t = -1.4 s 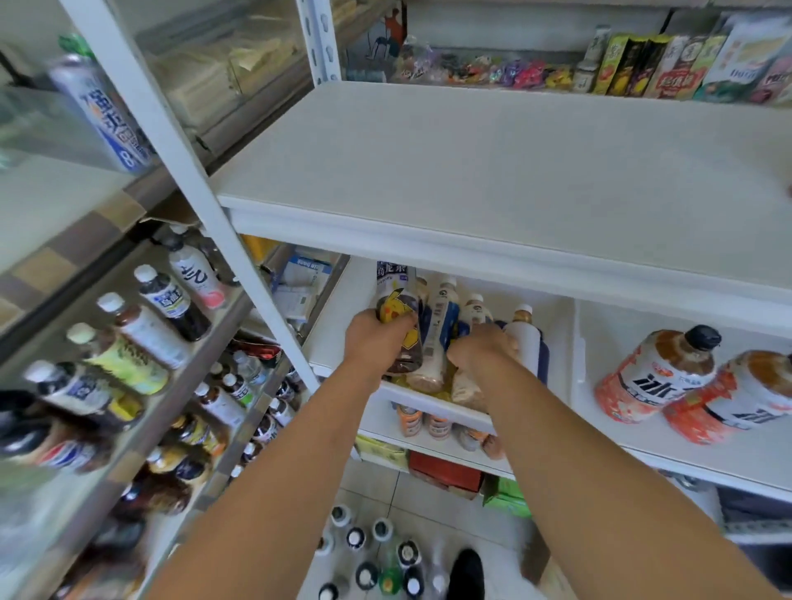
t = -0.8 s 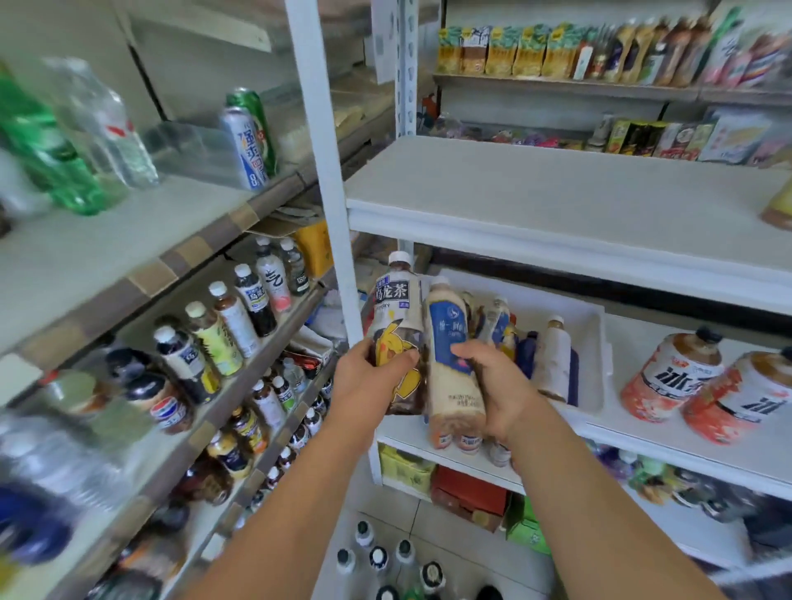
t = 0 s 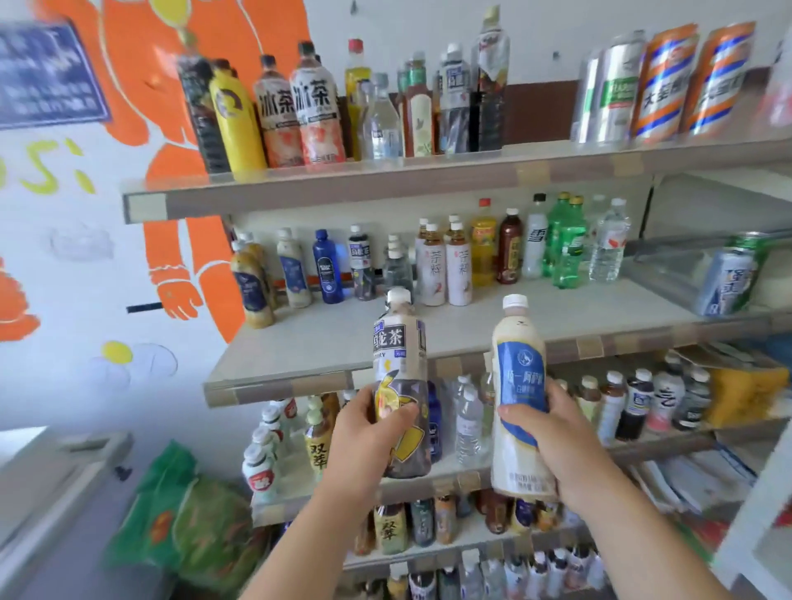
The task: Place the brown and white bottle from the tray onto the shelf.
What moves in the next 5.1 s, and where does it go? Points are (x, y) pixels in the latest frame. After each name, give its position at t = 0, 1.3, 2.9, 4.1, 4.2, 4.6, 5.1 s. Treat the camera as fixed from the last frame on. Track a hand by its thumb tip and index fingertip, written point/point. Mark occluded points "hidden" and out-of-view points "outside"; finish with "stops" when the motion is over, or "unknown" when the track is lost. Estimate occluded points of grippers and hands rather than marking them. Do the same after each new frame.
oolong tea bottle with Pikachu label: (401, 386) (333, 431) (264, 289) (357, 263) stops
cream milk tea bottle with blue label: (520, 396) (428, 408) (278, 258) (283, 277) stops
left hand: (418, 411)/(410, 394) (358, 457)/(347, 427) (280, 313)/(271, 296) (372, 291)/(350, 277) (365, 291)/(343, 280) (452, 333)/(453, 325) outside
right hand: (495, 413)/(499, 388) (397, 438)/(408, 403) (285, 272)/(282, 281) (354, 292)/(357, 295) (356, 292)/(360, 294) (460, 332)/(459, 339) outside

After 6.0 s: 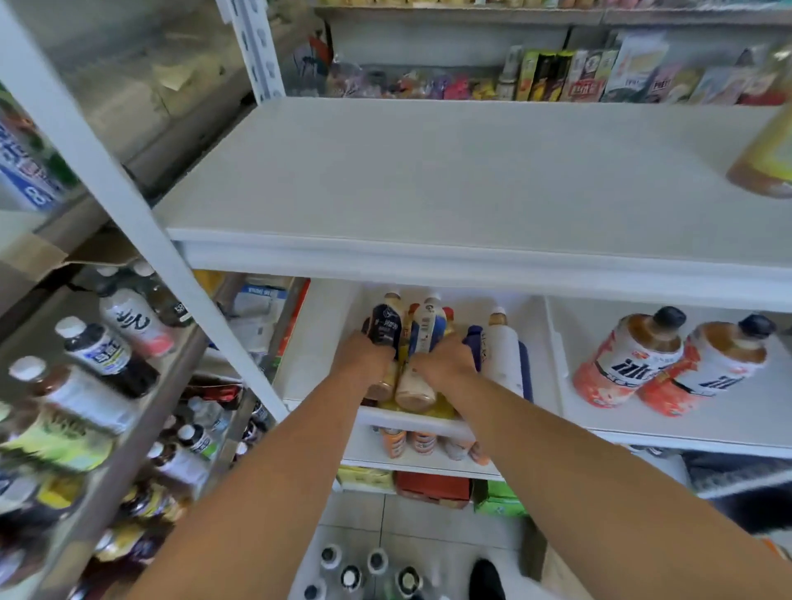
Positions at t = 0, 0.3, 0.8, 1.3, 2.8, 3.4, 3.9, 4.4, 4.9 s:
tan milk tea bottle with navy label: (385, 340) (388, 335) (350, 342) (21, 585) hidden hidden hidden hidden hidden
cream milk tea bottle with blue label: (423, 350) (422, 348) (398, 347) (84, 580) hidden hidden hidden hidden hidden
left hand: (393, 347)/(379, 346) (397, 344)/(380, 340) (376, 352)/(343, 335) outside/(39, 581) unknown
right hand: (404, 354)/(435, 348) (403, 354)/(430, 349) (382, 349)/(392, 332) outside/(115, 531) unknown

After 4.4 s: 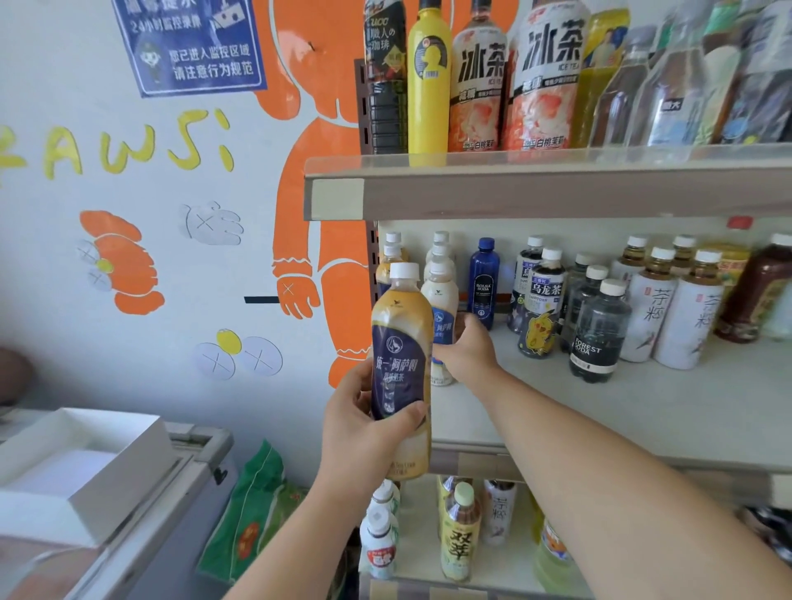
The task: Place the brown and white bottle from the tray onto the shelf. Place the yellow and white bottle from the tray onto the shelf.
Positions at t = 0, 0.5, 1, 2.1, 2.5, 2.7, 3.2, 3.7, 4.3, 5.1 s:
tan milk tea bottle with navy label: (402, 371) (397, 309) (393, 322) hidden hidden hidden hidden hidden hidden hidden
left hand: (423, 412)/(396, 367) (409, 337)/(392, 311) (402, 350)/(383, 324) outside unknown
right hand: (423, 351)/(448, 330) (445, 350)/(454, 336) (457, 367)/(467, 361) unknown

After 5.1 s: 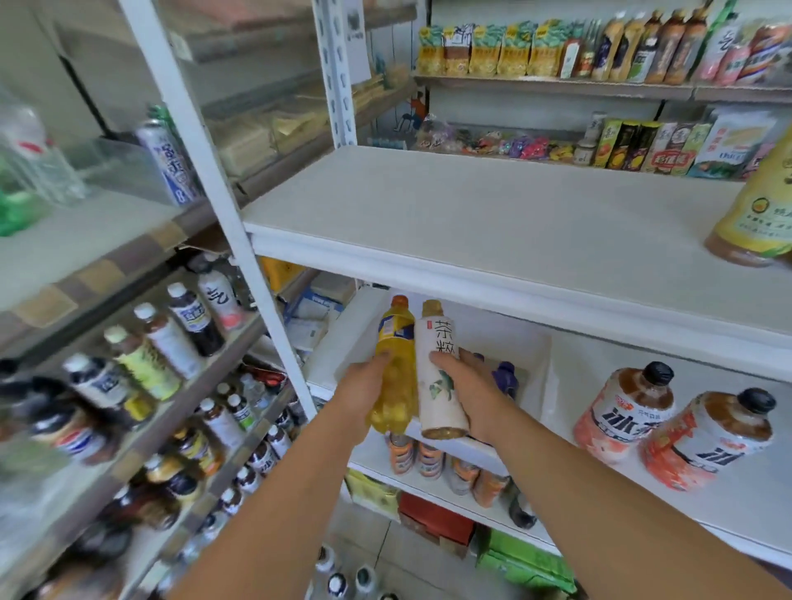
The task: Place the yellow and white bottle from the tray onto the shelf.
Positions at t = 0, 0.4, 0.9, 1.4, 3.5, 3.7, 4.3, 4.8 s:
yellow soda bottle with red cap: (395, 365) (104, 507) hidden hidden hidden outside outside outside
tea bottle with white leaf-print label: (439, 370) (188, 470) hidden hidden outside outside outside outside
left hand: (391, 351)/(393, 372) (102, 513)/(138, 495) unknown
right hand: (427, 359)/(429, 354) (151, 499)/(172, 464) unknown

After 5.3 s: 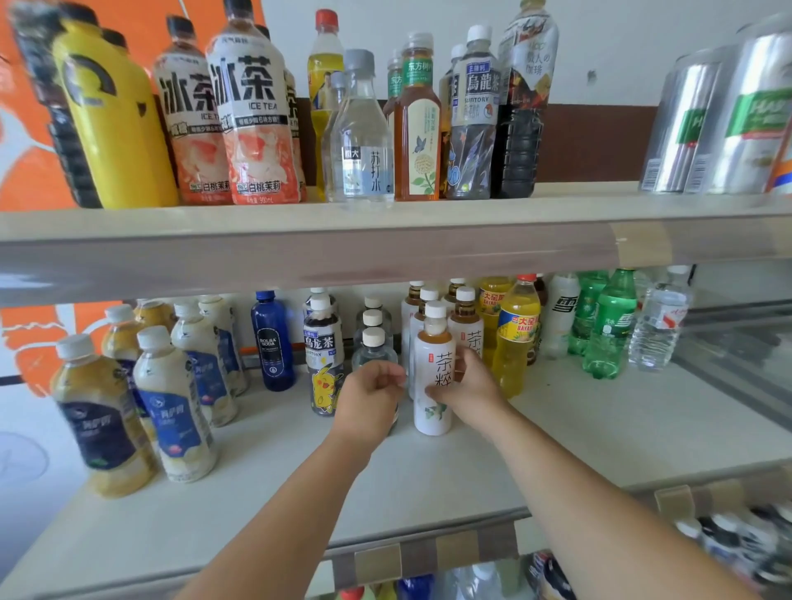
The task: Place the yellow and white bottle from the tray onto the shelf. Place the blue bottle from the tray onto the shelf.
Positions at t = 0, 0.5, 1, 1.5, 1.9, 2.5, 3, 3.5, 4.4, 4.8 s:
blue soda water bottle: hidden hidden hidden hidden hidden hidden hidden hidden outside (120, 577)
left hand: (390, 394)/(405, 378) (432, 437)/(444, 405) outside outside unknown
right hand: (420, 390)/(442, 350) (469, 425)/(478, 405) outside unknown

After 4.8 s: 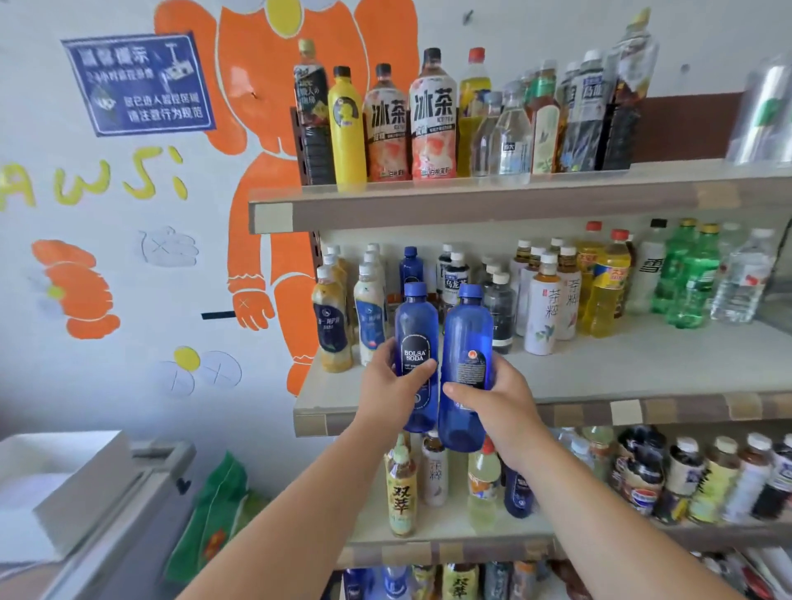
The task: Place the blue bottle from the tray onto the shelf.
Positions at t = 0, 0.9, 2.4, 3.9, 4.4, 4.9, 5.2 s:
blue soda water bottle: (417, 358) (418, 288) (418, 272) (418, 272) hidden hidden hidden
blue soda water bottle: (467, 369) (444, 315) (412, 317) (413, 311) (413, 311) hidden hidden
left hand: (433, 363)/(419, 347) (424, 283)/(412, 295) (422, 302)/(410, 296) (525, 403)/(535, 389) outside outside outside
right hand: (444, 391)/(454, 361) (441, 322)/(444, 293) (445, 309)/(452, 320) (620, 440)/(620, 459) outside outside outside

